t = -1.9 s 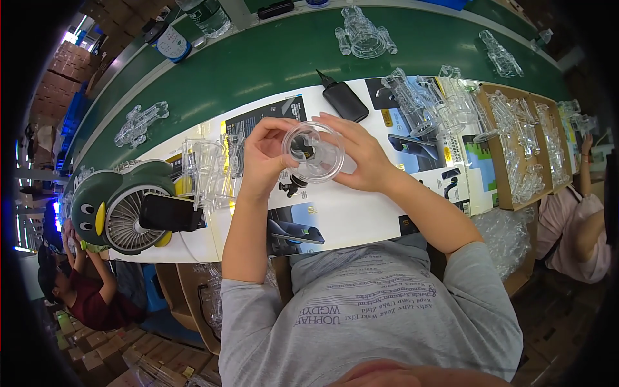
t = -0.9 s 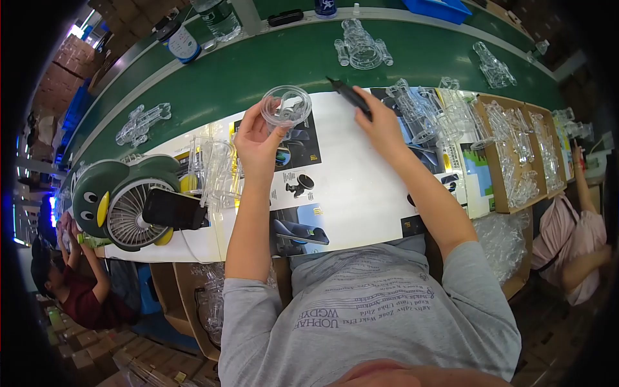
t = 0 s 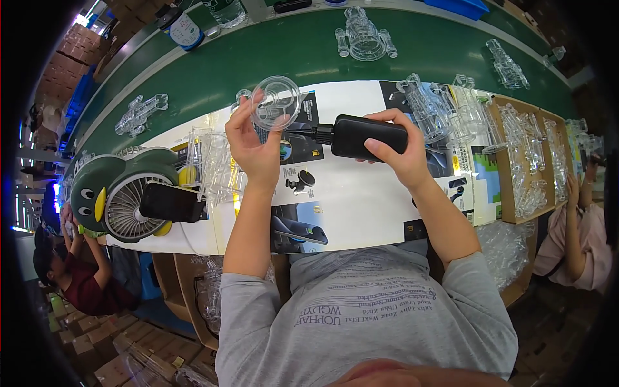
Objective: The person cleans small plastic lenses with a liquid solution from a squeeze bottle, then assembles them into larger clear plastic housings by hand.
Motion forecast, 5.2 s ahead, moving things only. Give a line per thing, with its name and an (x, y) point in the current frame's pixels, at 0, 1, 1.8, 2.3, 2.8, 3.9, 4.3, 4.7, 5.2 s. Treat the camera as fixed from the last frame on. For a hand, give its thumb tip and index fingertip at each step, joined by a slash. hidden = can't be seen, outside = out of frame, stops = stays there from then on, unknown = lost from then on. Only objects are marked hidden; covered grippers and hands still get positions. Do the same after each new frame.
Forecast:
black squeeze bottle: (366, 137) (368, 135) (372, 129) (379, 95) (357, 107) stops
clear plastic legs piece with round rim: (271, 104) (269, 105) (267, 105) (270, 107) (320, 126) (368, 88) (347, 170) (367, 149) (360, 160)
clear plastic figure housing with arms: (364, 36) (364, 36) (364, 36) (364, 36) (364, 36) (302, 55) (283, 121) (274, 121) (281, 122)
left hand: (288, 117)/(256, 105) (286, 117)/(254, 107) (285, 117)/(251, 107) (285, 118)/(249, 104) (299, 125)/(292, 97) (283, 100)/(296, 87) (271, 102)/(299, 93) (238, 106)/(256, 94) (247, 108)/(266, 89)
right hand: (369, 143)/(369, 121) (370, 138)/(371, 118) (374, 131)/(375, 113) (381, 111)/(382, 84) (331, 156)/(334, 107) (346, 110)/(340, 81) (347, 179)/(330, 154) (360, 158)/(355, 134) (349, 159)/(347, 148)

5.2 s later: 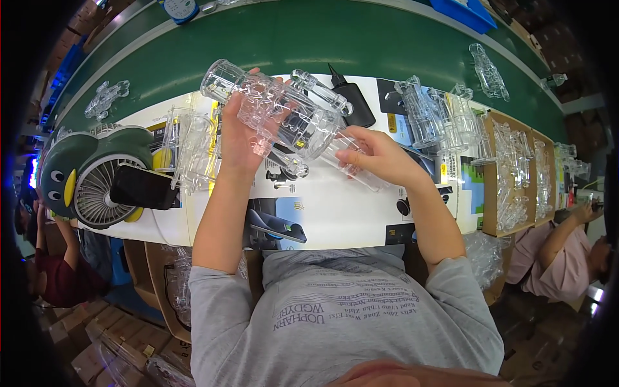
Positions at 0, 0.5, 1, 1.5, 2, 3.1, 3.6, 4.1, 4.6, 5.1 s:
clear plastic legs piece with round rim: (348, 158) (346, 159) (351, 158) (361, 156) (362, 158) (353, 128) (332, 34) (343, 35) stops
clear plastic figure housing with arms: (273, 109) (272, 110) (278, 113) (286, 114) (275, 115) (270, 102) (280, 32) stops
clear plastic legs piece with round rim: (420, 112) (420, 112) (420, 112) (420, 112) (420, 112) (420, 112) (420, 112) (420, 112) (425, 111) (377, 87)
left hand: (235, 91)/(258, 72) (240, 94)/(261, 73) (253, 104)/(264, 82) (246, 102)/(262, 83) (235, 99)/(258, 82) (233, 91)/(255, 77) (249, 92)/(264, 82) (256, 94)/(269, 87) (275, 98)/(283, 93) (303, 108)/(323, 117)
right hand: (338, 156)/(336, 143) (335, 160)/(333, 143) (336, 162)/(333, 142) (331, 160)/(330, 141) (325, 160)/(326, 141) (339, 144)/(344, 105) (330, 49)/(328, 22) (358, 59)/(340, 44) (411, 107)/(411, 82) (381, 99)/(376, 57)

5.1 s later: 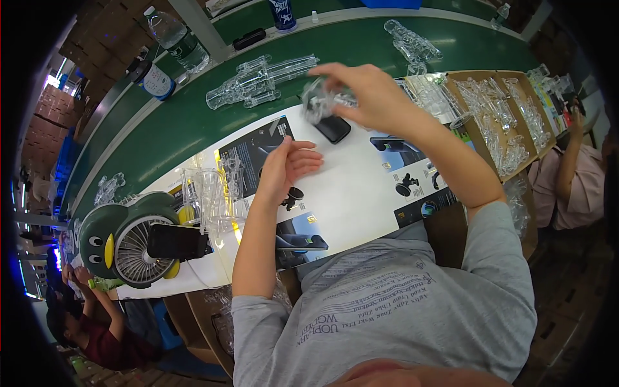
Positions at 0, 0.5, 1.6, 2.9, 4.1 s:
black squeeze bottle: (333, 128) (328, 122) (368, 114) (368, 121) (372, 115)
clear plastic legs piece with round rim: (327, 99) (276, 147) (268, 137) (285, 141) (287, 139)
left hand: (288, 138)/(308, 140) (251, 133)/(264, 123) (286, 143)/(264, 122) (300, 148)/(282, 125) (298, 149)/(279, 128)
right hand: (343, 106)/(324, 75) (341, 113)/(313, 116) (369, 112)/(358, 96) (363, 122)/(357, 100) (366, 115)/(363, 95)

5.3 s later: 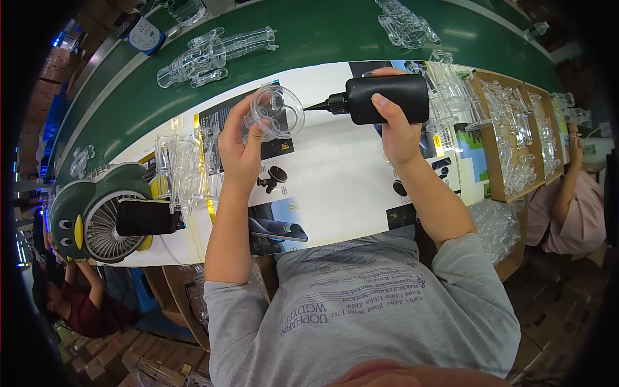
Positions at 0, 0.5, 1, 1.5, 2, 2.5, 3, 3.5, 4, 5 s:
black squeeze bottle: (384, 100) (386, 98) (390, 99) (390, 101) (389, 101) (389, 101) (389, 102) (388, 107) (383, 112) (384, 111)
clear plastic legs piece with round rim: (275, 113) (276, 124) (278, 139) (282, 145) (287, 151) (288, 153) (290, 158) (291, 176) (294, 182) (292, 181)
left hand: (266, 119)/(259, 95) (263, 119)/(265, 103) (265, 128)/(277, 113) (271, 136)/(283, 121) (277, 141)/(289, 125) (279, 142)/(291, 127) (282, 149)/(295, 131) (291, 163)/(304, 150) (298, 167)/(306, 162) (293, 171)/(303, 160)
right hand: (377, 100)/(378, 73) (382, 99)/(377, 71) (384, 101)/(379, 72) (386, 100)/(381, 72) (384, 102)/(381, 72) (385, 104)/(379, 72) (384, 106)/(379, 73) (382, 114)/(374, 80) (379, 124)/(367, 88) (379, 121)/(368, 88)

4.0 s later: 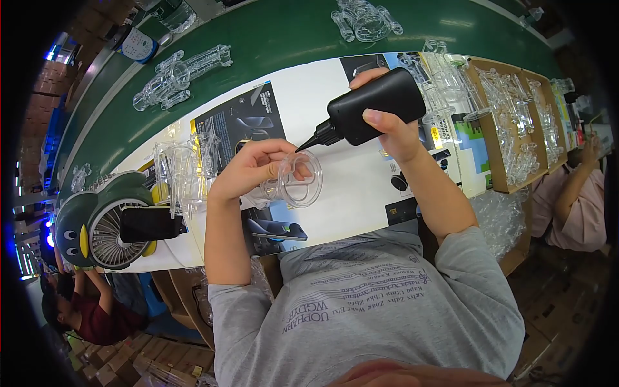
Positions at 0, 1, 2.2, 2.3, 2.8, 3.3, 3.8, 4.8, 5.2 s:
black squeeze bottle: (373, 107) (374, 106) (314, 91) stops
clear plastic legs piece with round rim: (288, 182) (286, 181) (280, 131) (283, 134) (356, 25) (352, 15) (285, 183) (305, 122) (303, 122)
clear plastic figure housing with arms: (366, 19) (366, 19) (366, 19) (366, 19) (366, 19) (297, 13) (238, 119) (210, 118) (210, 117)
left hand: (290, 168)/(300, 162) (286, 172)/(297, 160) (253, 133)/(245, 101) (258, 139)/(248, 104) (242, 123)/(251, 101) (246, 117)/(261, 102) (211, 109)/(242, 91) (200, 116)/(212, 97) (206, 118)/(214, 96)
right hand: (369, 119)/(356, 83) (369, 116)/(357, 83) (302, 150)/(293, 103) (297, 159)/(290, 105) (341, 28)/(330, 27) (336, 23)/(326, 17) (306, 168)/(282, 154) (309, 149)/(308, 112) (311, 148)/(309, 111)

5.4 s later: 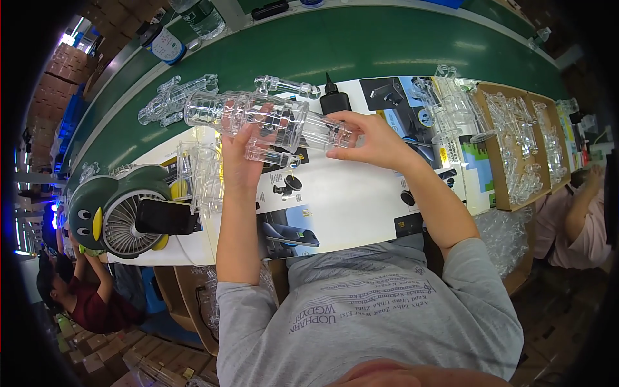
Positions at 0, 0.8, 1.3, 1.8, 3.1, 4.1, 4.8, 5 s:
clear plastic legs piece with round rim: (327, 134) (332, 129) (334, 130) (340, 129) (412, 42) (395, 47) stops
clear plastic figure housing with arms: (253, 118) (261, 116) (264, 117) (266, 116) (368, 37) (331, 44) stops
clear plastic legs piece with round rim: (228, 159) (228, 159) (228, 159) (228, 159) (228, 159) (236, 164) (297, 134) (254, 118)
left hand: (249, 126)/(236, 102) (251, 124)/(249, 102) (254, 123)/(249, 102) (254, 123)/(249, 102) (267, 114)/(271, 101) (308, 132)/(304, 118) (319, 142)/(289, 101) (286, 117)/(263, 102)
right hand: (332, 158)/(330, 123) (331, 151)/(328, 109) (327, 151)/(326, 110) (330, 150)/(327, 108) (422, 54)/(412, 29) (241, 146)/(244, 130) (326, 109)/(326, 107) (332, 107)/(330, 96)

